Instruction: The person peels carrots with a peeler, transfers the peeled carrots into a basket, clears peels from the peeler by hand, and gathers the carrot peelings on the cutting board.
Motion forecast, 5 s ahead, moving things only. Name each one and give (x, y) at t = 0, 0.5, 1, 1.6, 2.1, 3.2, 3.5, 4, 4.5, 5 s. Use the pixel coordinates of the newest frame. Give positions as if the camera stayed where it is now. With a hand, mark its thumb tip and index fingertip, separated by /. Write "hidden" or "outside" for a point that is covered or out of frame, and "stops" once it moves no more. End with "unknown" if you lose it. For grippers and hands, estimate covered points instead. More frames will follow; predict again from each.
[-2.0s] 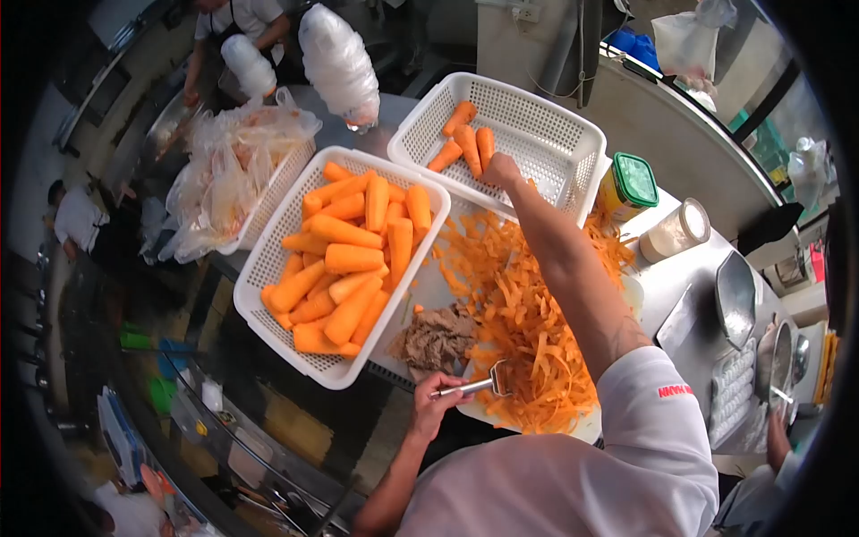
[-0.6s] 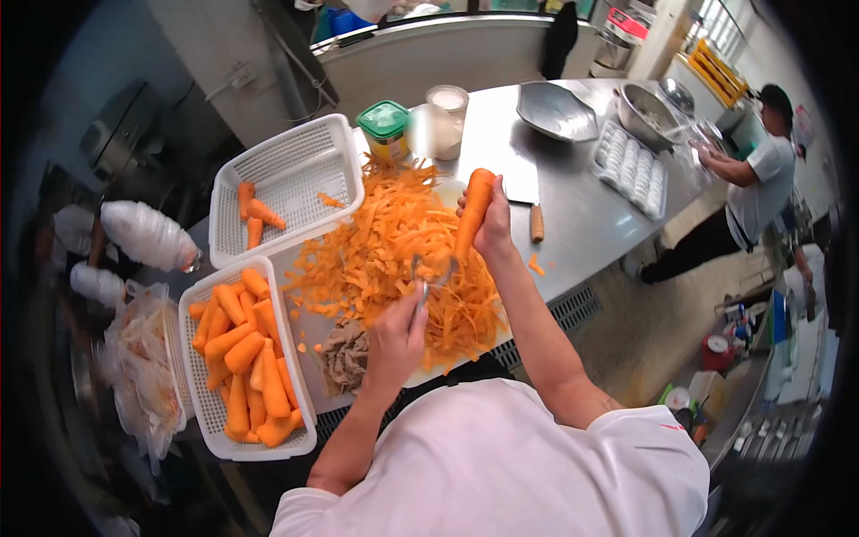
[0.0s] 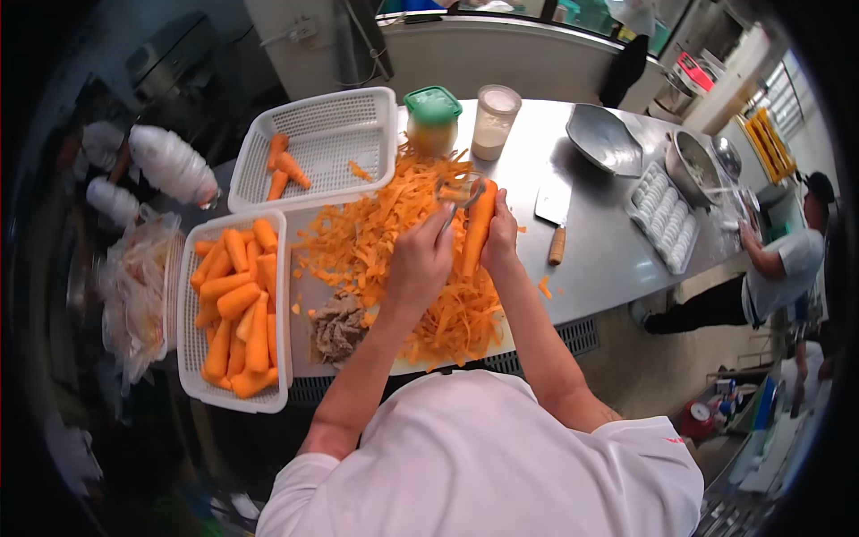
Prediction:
metal Y-peeler: (454, 208) (452, 202) (454, 211) (454, 300) (446, 259) (455, 226) (448, 226) (452, 209) stops
left hand: (450, 229)/(450, 207) (449, 229)/(447, 208) (452, 237)/(452, 215) (448, 308)/(449, 284) (446, 289)/(447, 268) (461, 257)/(457, 236) (448, 245)/(446, 225) (450, 234)/(447, 214) (453, 231)/(451, 213) (450, 240)/(447, 223)

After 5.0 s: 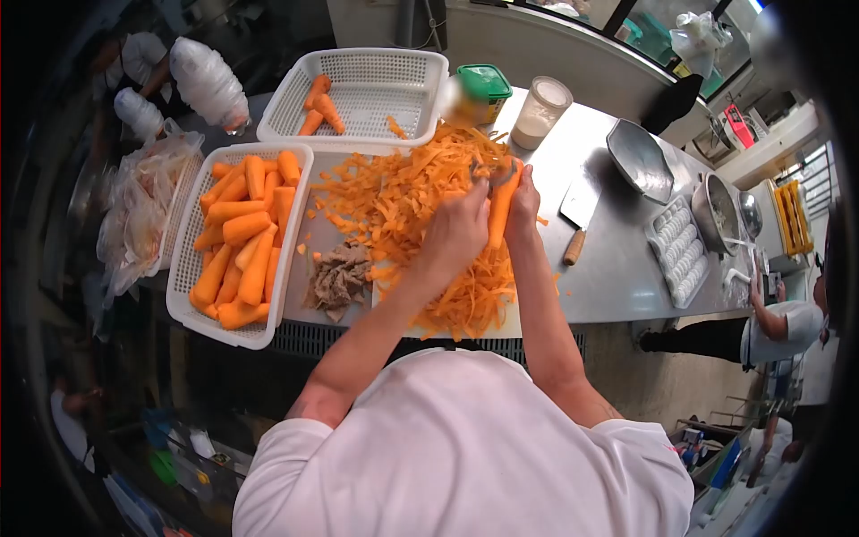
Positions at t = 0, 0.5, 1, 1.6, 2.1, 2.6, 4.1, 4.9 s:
metal Y-peeler: (487, 180) (490, 187) (495, 190) (406, 231) (425, 184) (456, 197) (445, 177) (458, 199)
long slender carrot: (502, 203) (502, 209) (504, 200) (517, 241) (477, 264) (474, 249) (466, 245) (474, 251)
left hand: (484, 205)/(484, 189) (486, 213)/(486, 194) (491, 210)/(492, 187) (391, 217)/(388, 215) (404, 145)/(413, 152) (450, 146)/(452, 152) (440, 132)/(437, 142) (440, 143)/(443, 156)
right hand: (536, 166)/(503, 164) (531, 171)/(507, 166) (537, 173)/(507, 165) (537, 216)/(510, 210) (478, 278)/(482, 236) (484, 280)/(504, 235) (472, 274)/(481, 240) (475, 279)/(490, 236)

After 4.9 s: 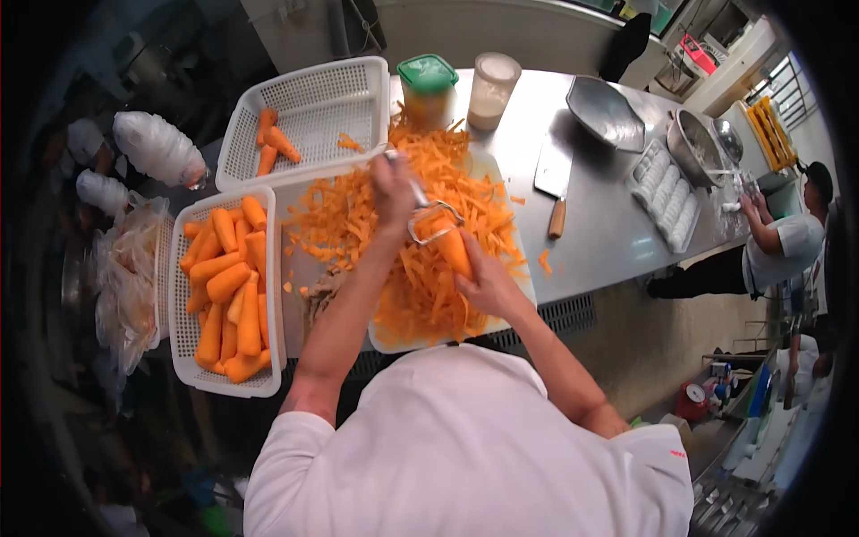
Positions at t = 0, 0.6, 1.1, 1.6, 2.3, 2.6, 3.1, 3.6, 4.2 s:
metal Y-peeler: (423, 205) (408, 187) (406, 188) (413, 199) (351, 300) (345, 321) (368, 326) (339, 307) (453, 259)
long slender carrot: (454, 251) (474, 259) (470, 251) (451, 237) (293, 225) (238, 251) stops
thick tapered carrot: (282, 144) (282, 144) (282, 144) (282, 144) (282, 144) (282, 144) (282, 145) (377, 144) (478, 172)
left hand: (390, 154)/(397, 166) (380, 141)/(384, 152) (374, 148)/(379, 160) (382, 155)/(384, 167) (311, 274)/(315, 276) (309, 320)/(316, 321) (359, 338)/(353, 335) (348, 318)/(334, 297) (454, 277)/(451, 251)
right hand: (458, 283)/(464, 236) (471, 265)/(479, 233) (468, 269)/(475, 225) (467, 261)/(461, 221) (293, 249)/(282, 216) (261, 165)/(252, 151) (279, 160)/(287, 158) (376, 96)/(344, 121) (509, 138)/(477, 139)

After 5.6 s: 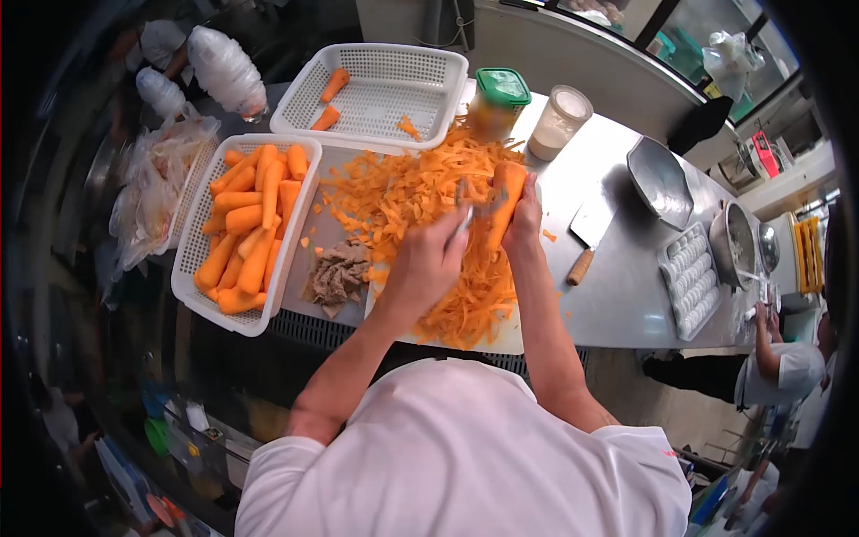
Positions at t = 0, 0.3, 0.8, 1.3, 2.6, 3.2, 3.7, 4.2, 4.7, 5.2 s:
metal Y-peeler: (471, 212) (466, 274) (471, 246) (471, 209) (454, 207) (466, 173) (469, 193) (470, 212) (470, 213) (469, 188)
thick tapered carrot: (505, 204) (510, 205) (512, 198) (515, 183) (503, 194) (491, 199) (496, 195) stops
left hand: (464, 234)/(468, 212) (457, 275)/(461, 251) (460, 273)/(465, 251) (462, 236)/(464, 213) (452, 238)/(452, 217) (462, 205)/(464, 182) (472, 225)/(469, 201) (471, 246)/(471, 222) (470, 250)/(465, 222) (472, 218)/(469, 194)
right hand: (536, 175)/(504, 171) (542, 179)/(508, 172) (544, 174)/(509, 172) (548, 162)/(515, 151) (539, 168)/(505, 159) (522, 168)/(487, 168) (526, 163)/(495, 163) (528, 166)/(497, 162) (529, 162)/(494, 157) (530, 162)/(496, 154)

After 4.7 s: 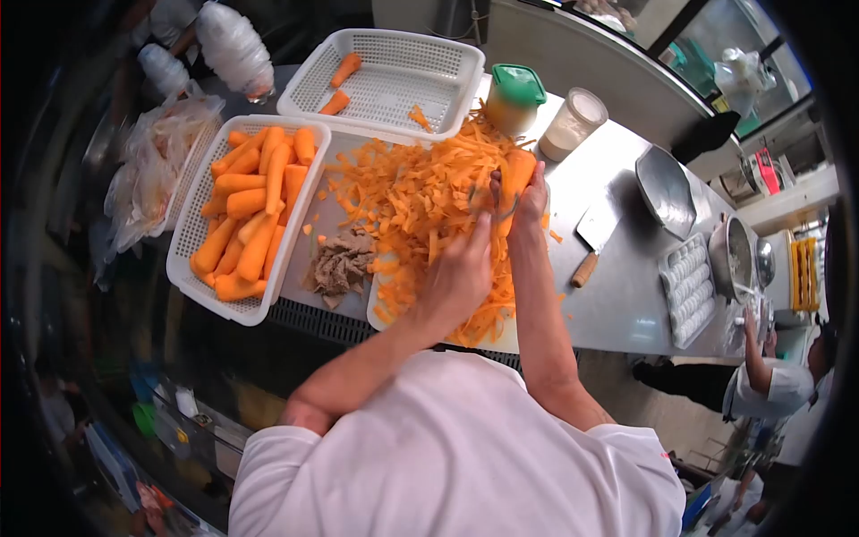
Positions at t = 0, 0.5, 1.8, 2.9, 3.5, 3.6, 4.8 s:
metal Y-peeler: (489, 211) (491, 186) (464, 184) (464, 188) (459, 180) (488, 210) (475, 194)
thick tapered carrot: (513, 189) (512, 188) (491, 256) (481, 244) (490, 251) (487, 246) (487, 240)
left hand: (487, 248)/(483, 219) (492, 216)/(490, 192) (454, 137)/(458, 150) (455, 136)/(454, 147) (445, 125)/(445, 142) (485, 146)/(482, 161) (460, 140)/(458, 154)
right hand: (546, 163)/(511, 155) (547, 163)/(513, 152) (487, 279)/(496, 241) (481, 270)/(495, 233) (491, 273)/(513, 232) (489, 268)/(511, 229) (498, 265)/(509, 233)

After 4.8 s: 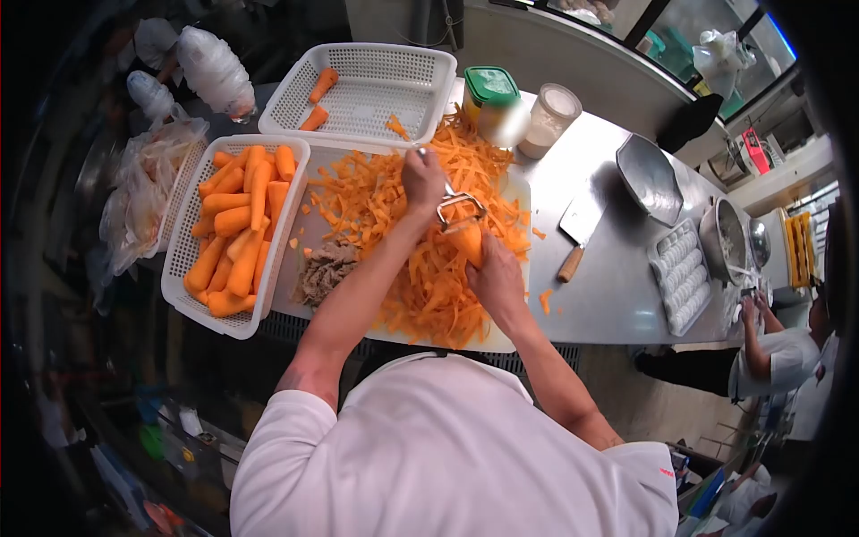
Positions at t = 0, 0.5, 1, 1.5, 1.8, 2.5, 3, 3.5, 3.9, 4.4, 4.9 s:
metal Y-peeler: (450, 197) (414, 184) (354, 258) (322, 315) (335, 296) (320, 258) (445, 250) (460, 214) (461, 218) (470, 178) (492, 214)
thick tapered carrot: (467, 242) (468, 251) (387, 223) (276, 205) stops
short carrot: (314, 121) (314, 121) (314, 121) (314, 121) (310, 121) (431, 92) (499, 160) (499, 187) (496, 191) (487, 201) (509, 204)
left hand: (430, 145)/(431, 159) (384, 141)/(390, 154) (326, 220)/(333, 231) (288, 308)/(294, 310) (309, 303)/(312, 304) (327, 268)/(322, 240) (438, 272)/(445, 245) (456, 244)/(461, 215) (454, 249)/(457, 224) (464, 207)/(464, 182) (486, 245)/(488, 222)
right hand: (476, 265)/(485, 233) (474, 271)/(484, 228) (371, 253)/(368, 216) (298, 142)/(286, 132) (313, 120)/(301, 104) (430, 55)/(414, 71) (533, 138)/(503, 133) (533, 164)/(500, 157) (527, 169)/(499, 164) (523, 173)/(488, 167) (547, 181)/(511, 175)

